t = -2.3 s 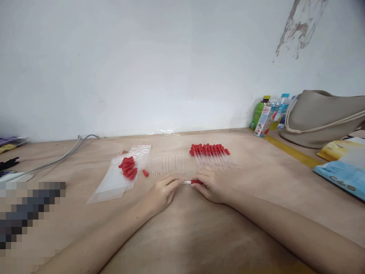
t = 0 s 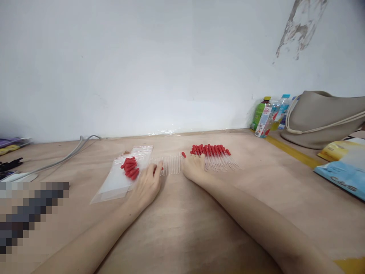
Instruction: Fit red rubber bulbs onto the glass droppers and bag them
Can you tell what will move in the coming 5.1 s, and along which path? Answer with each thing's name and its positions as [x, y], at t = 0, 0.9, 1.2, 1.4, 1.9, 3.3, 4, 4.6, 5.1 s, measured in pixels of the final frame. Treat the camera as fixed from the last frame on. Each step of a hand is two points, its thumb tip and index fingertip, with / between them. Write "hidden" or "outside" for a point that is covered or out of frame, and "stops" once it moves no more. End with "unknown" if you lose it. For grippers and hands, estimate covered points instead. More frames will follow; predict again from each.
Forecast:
red rubber bulb: [161, 168] [180, 179] [180, 179] [180, 180] [181, 188] [182, 183] [189, 153] stops
glass dropper tube: [185, 164] [192, 178] [192, 179] [192, 182] [193, 186] [193, 183] hidden hidden hidden
pile of red rubber bulbs: [130, 168] [130, 168] [130, 168] [130, 168] [130, 168] [130, 168] [130, 168] [133, 163] [146, 163]
left hand: [155, 176]/[162, 164] [183, 181]/[185, 180] [184, 182]/[186, 181] [183, 182]/[185, 181] [186, 190]/[188, 190] [180, 185]/[182, 182] [180, 186]/[182, 185] [138, 156]/[137, 153] [152, 158]/[151, 158]
right hand: [186, 161]/[187, 163] [199, 182]/[195, 180] [198, 183]/[194, 182] [197, 185]/[194, 185] [199, 185]/[194, 186] [195, 184]/[193, 186] [190, 155]/[195, 159] [181, 160]/[185, 162] [188, 159]/[192, 162]

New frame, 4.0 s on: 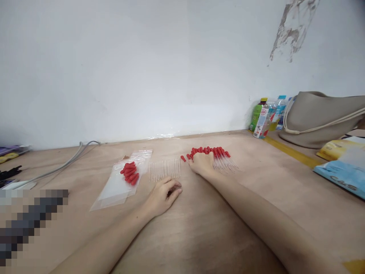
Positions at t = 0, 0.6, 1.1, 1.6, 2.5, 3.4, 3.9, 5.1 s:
red rubber bulb: hidden hidden hidden hidden [155, 175] [181, 181] [179, 181] [180, 192]
glass dropper tube: hidden hidden hidden [188, 166] [196, 171] [194, 176] [191, 182] [192, 190]
stack of clear zip bags: [120, 182] [118, 182] [126, 179] [127, 177] [131, 179] stops
pile of red rubber bulbs: [130, 173] [133, 168] [146, 168] [148, 167] hidden [148, 172] stops
left hand: [180, 190]/[183, 189] [139, 160]/[137, 157] [152, 163]/[152, 162] [153, 161]/[152, 160] [160, 175]/[159, 174] [183, 186]/[178, 184] [182, 186]/[184, 181] [186, 192]/[186, 193]
right hand: [190, 158]/[195, 162] [181, 163]/[185, 166] [189, 162]/[193, 166] [192, 169]/[195, 171] [202, 175]/[198, 174] [199, 180]/[195, 178] [196, 187]/[191, 184] [194, 190]/[195, 195]

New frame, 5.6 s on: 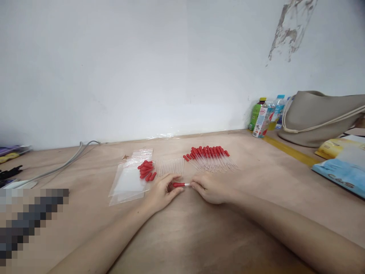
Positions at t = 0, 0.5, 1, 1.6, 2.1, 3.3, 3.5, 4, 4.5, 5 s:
red rubber bulb: [179, 185] [189, 155] [189, 156] hidden hidden hidden hidden hidden hidden hidden
glass dropper tube: [190, 184] [194, 161] hidden hidden hidden hidden hidden hidden hidden hidden
red rubber bulb: hidden hidden hidden hidden hidden [180, 182] [180, 186] [181, 190] [179, 187] [192, 149]
glass dropper tube: hidden hidden hidden hidden [195, 173] [191, 183] [192, 186] [192, 189] [190, 187] [197, 156]
left hand: [182, 188]/[182, 178] [181, 188]/[182, 187] [180, 187]/[182, 187] [156, 174]/[154, 175] [150, 176]/[152, 176] [184, 185]/[184, 184] [183, 188]/[186, 189] [186, 192]/[189, 191] [183, 188]/[185, 182] [181, 188]/[181, 190]
right hand: [193, 184]/[193, 190] [195, 159]/[198, 162] [189, 159]/[195, 161] [184, 166]/[184, 166] [197, 175]/[200, 176] [196, 187]/[194, 188] [196, 188]/[194, 190] [195, 188]/[197, 192] [193, 187]/[193, 191] [195, 156]/[199, 163]

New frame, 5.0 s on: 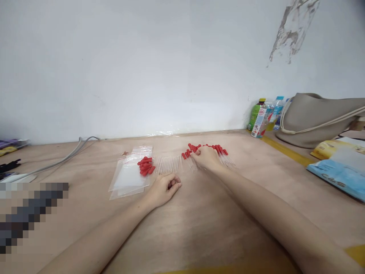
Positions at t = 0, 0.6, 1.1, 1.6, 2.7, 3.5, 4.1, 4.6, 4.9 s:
red rubber bulb: hidden hidden hidden [176, 181] [180, 181] [181, 190] [179, 185] [186, 150] [186, 152]
glass dropper tube: hidden hidden [183, 158] [198, 172] [191, 182] [192, 188] [190, 188] [192, 158] hidden
left hand: [180, 184]/[180, 186] [175, 179]/[173, 181] [153, 168]/[149, 170] [176, 181]/[176, 180] [182, 183]/[184, 184] [185, 192]/[187, 191] [184, 189]/[186, 184] [182, 186]/[183, 186] [182, 186]/[183, 186]
right hand: [194, 153]/[198, 161] [182, 159]/[187, 162] [187, 160]/[189, 162] [204, 175]/[198, 172] [196, 184]/[194, 186] [194, 187]/[198, 193] [194, 189]/[197, 196] [191, 158]/[195, 165] [187, 157]/[192, 159]

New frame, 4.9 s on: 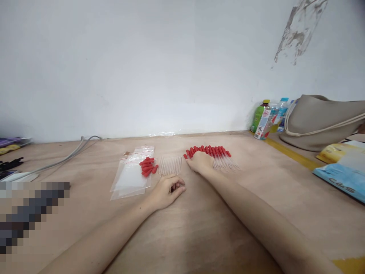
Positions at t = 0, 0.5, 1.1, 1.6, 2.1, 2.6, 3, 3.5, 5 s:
red rubber bulb: hidden hidden [165, 168] [177, 180] [181, 179] [182, 183] [182, 187] [182, 188] hidden
glass dropper tube: hidden hidden [187, 164] [197, 172] [194, 180] [193, 183] [194, 185] [193, 187] hidden
left hand: [184, 188]/[186, 188] [158, 168]/[156, 168] [164, 172]/[162, 173] [178, 182]/[177, 178] [184, 182]/[185, 181] [184, 186]/[185, 185] [185, 189]/[187, 190] [186, 190]/[187, 191] [168, 173]/[169, 172]
right hand: [189, 158]/[194, 160] [182, 162]/[184, 162] [191, 167]/[192, 168] [204, 176]/[198, 172] [200, 183]/[195, 181] [199, 184]/[192, 183] [200, 185]/[195, 186] [198, 188]/[199, 193] [179, 160]/[185, 163]

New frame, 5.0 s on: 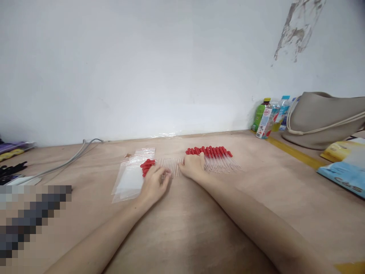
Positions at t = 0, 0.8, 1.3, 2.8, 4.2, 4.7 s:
red rubber bulb: hidden hidden [183, 182] [183, 189] [201, 147] [199, 150]
glass dropper tube: hidden [182, 157] [201, 174] [195, 187] [209, 154] [203, 157]
left hand: [169, 175]/[170, 174] [147, 170]/[148, 168] [183, 184]/[187, 183] [188, 191]/[190, 194] [184, 187]/[186, 185] [184, 187]/[186, 188]
right hand: [180, 161]/[186, 165] [187, 162]/[189, 162] [210, 178]/[204, 176] [201, 188]/[197, 190] [210, 154]/[210, 159] [203, 156]/[204, 160]

